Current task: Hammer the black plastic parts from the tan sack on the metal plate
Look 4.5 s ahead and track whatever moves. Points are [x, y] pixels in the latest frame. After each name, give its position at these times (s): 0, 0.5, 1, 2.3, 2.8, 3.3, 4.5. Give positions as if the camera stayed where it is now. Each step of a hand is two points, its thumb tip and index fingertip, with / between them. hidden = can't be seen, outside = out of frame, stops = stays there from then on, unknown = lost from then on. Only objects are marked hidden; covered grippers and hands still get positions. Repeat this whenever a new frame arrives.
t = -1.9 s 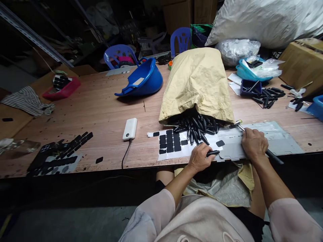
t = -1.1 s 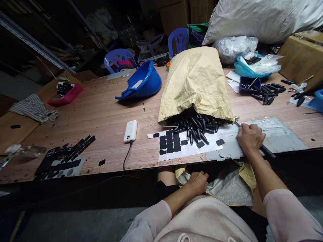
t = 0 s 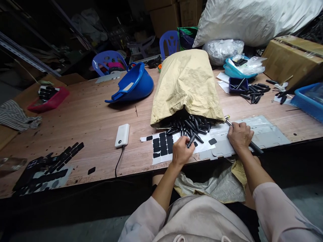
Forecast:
small hammer: [243, 135] [245, 135] [223, 167] [247, 137] stops
black plastic part: [191, 141] [204, 153] [203, 152] [205, 152] [212, 183] hidden hidden
black plastic part: hidden hidden [184, 135] [184, 135] [184, 135] [184, 135] [194, 146]
left hand: [191, 143]/[191, 143] [206, 155]/[204, 152] [205, 154]/[205, 152] [206, 155]/[204, 152] [212, 187]/[209, 182] [205, 186]/[205, 186] [193, 148]/[193, 145]
right hand: [231, 127]/[232, 125] [234, 126]/[234, 125] [218, 163]/[214, 155] [235, 126]/[235, 124] stops

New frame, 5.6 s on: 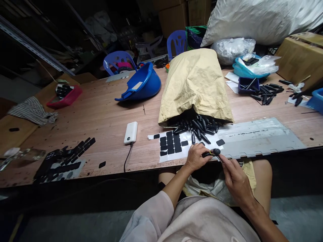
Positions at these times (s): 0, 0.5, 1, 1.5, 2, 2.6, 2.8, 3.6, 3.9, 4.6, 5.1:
small hammer: [230, 171] [234, 172] [258, 140] [253, 135] [253, 136] [253, 136] [253, 136] [251, 153] [232, 170] [240, 165] [257, 142]
black plastic part: [208, 154] [210, 154] [212, 155] [213, 182] hidden hidden hidden hidden hidden hidden hidden
black plastic part: [193, 138] [193, 138] [193, 138] [193, 138] [193, 138] [189, 139] [196, 144] [214, 152] [211, 152] [214, 152] [214, 152]
left hand: [211, 156]/[211, 153] [211, 156]/[211, 153] [213, 158]/[210, 153] [214, 185]/[210, 182] [215, 184]/[213, 186] [187, 144]/[187, 144] [194, 148]/[194, 146] [212, 155]/[211, 152] stops
right hand: [224, 166]/[217, 154] [227, 166]/[220, 154] [244, 128]/[243, 124] [242, 126]/[243, 125] [242, 126]/[242, 126] [241, 127]/[242, 125] [241, 127]/[242, 125] [243, 143]/[239, 138] [226, 161]/[220, 150] [233, 156]/[228, 145] [245, 130]/[246, 127]

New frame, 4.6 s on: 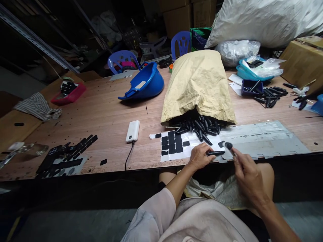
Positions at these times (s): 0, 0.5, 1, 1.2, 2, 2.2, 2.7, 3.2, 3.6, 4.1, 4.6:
small hammer: [242, 168] [260, 145] [259, 146] [259, 145] [258, 145] [258, 146] [258, 146] [258, 145] [234, 173] [232, 173] [247, 158]
black plastic part: [216, 153] [215, 153] [213, 181] hidden hidden hidden hidden hidden hidden hidden hidden
black plastic part: hidden hidden hidden hidden [198, 134] [195, 139] [212, 156] [214, 154] [212, 154] [212, 154] [214, 153]
left hand: [213, 156]/[212, 153] [215, 156]/[213, 152] [213, 186]/[212, 182] [204, 183]/[204, 181] [201, 135]/[198, 133] [195, 141]/[195, 141] [210, 159]/[211, 156] [212, 157]/[212, 154] stops
right hand: [235, 158]/[230, 147] [247, 133]/[248, 129] [247, 133]/[248, 130] [247, 133]/[248, 130] [247, 134]/[248, 131] [246, 135]/[248, 131] [247, 134]/[248, 131] [250, 134]/[249, 132] [227, 163]/[221, 152] [224, 164]/[218, 153] [239, 147]/[236, 138]

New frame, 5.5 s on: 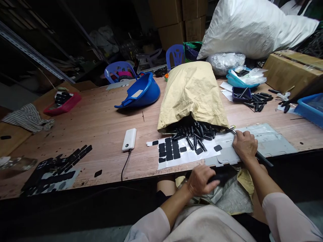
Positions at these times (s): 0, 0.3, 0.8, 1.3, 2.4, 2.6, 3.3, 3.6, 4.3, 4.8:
small hammer: [249, 146] [249, 146] [249, 145] [248, 146] [244, 163] [230, 175] [232, 176] [248, 152] [249, 144] [248, 143]
black plastic part: [190, 143] [190, 143] [190, 143] [185, 145] [213, 158] [211, 159] [210, 159] [213, 159] [226, 190] hidden
left hand: [220, 183]/[215, 177] [206, 191]/[204, 190] [208, 168]/[207, 176] [185, 147]/[184, 147] [212, 161]/[211, 158] [213, 161]/[212, 157] [212, 160]/[212, 157] [213, 161]/[211, 157] [224, 194]/[221, 186] [201, 191]/[202, 191]
right hand: [236, 135]/[236, 132] [236, 135]/[237, 132] [236, 136]/[237, 133] [236, 136]/[236, 133] [235, 151]/[231, 146] [223, 166]/[217, 157] [225, 168]/[219, 157] [238, 141]/[235, 135] [236, 133]/[236, 130] [236, 133]/[236, 130]

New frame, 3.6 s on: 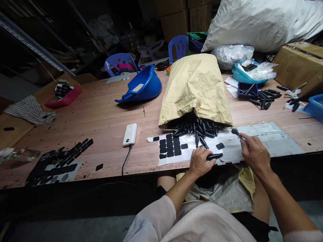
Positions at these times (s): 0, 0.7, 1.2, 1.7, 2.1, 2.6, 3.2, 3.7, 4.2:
small hammer: [252, 151] [252, 143] [251, 142] [251, 143] [251, 142] [250, 142] [250, 163] [231, 177] [242, 169]
black plastic part: [215, 157] [226, 189] hidden hidden hidden hidden hidden hidden hidden
black plastic part: [197, 140] [197, 140] [197, 140] [197, 140] [195, 138] [212, 158] stops
left hand: [214, 159]/[213, 155] [224, 193]/[221, 184] [200, 188]/[201, 187] [212, 169]/[212, 172] [195, 141]/[193, 141] [211, 161]/[212, 158] stops
right hand: [242, 140]/[239, 133] [240, 131]/[240, 128] [239, 132]/[239, 129] [239, 132]/[240, 129] [239, 131]/[240, 129] [239, 132]/[239, 129] [239, 150]/[237, 143] [221, 166]/[216, 155] [233, 158]/[230, 147]

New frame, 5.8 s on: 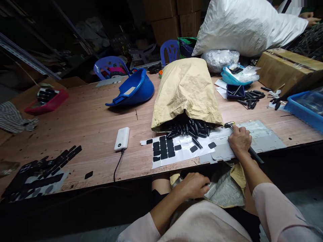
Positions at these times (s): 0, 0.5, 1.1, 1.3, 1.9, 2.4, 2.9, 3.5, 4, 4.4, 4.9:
small hammer: [243, 142] [242, 141] [243, 142] [242, 142] [224, 170] [227, 171] [249, 145] [244, 139] stops
black plastic part: [197, 143] [197, 145] [207, 155] [206, 155] [205, 156] [207, 156] [208, 156] [215, 190] hidden hidden hidden
black plastic part: hidden hidden hidden hidden hidden hidden [193, 135] [193, 135] [193, 135] [193, 135] [197, 142]
left hand: [207, 188]/[209, 187] [195, 147]/[196, 145] [206, 158]/[206, 152] [204, 158]/[204, 155] [206, 159]/[205, 155] [206, 159]/[205, 156] [208, 160]/[206, 155] [212, 193]/[212, 188] [197, 189]/[198, 186] [199, 149]/[203, 146] [198, 145]/[199, 144]
right hand: [233, 132]/[232, 126] [232, 133]/[232, 126] [232, 133]/[233, 126] [233, 131]/[232, 126] [217, 163]/[211, 155] [219, 163]/[214, 153] [236, 133]/[234, 128] [233, 129]/[232, 124] stops

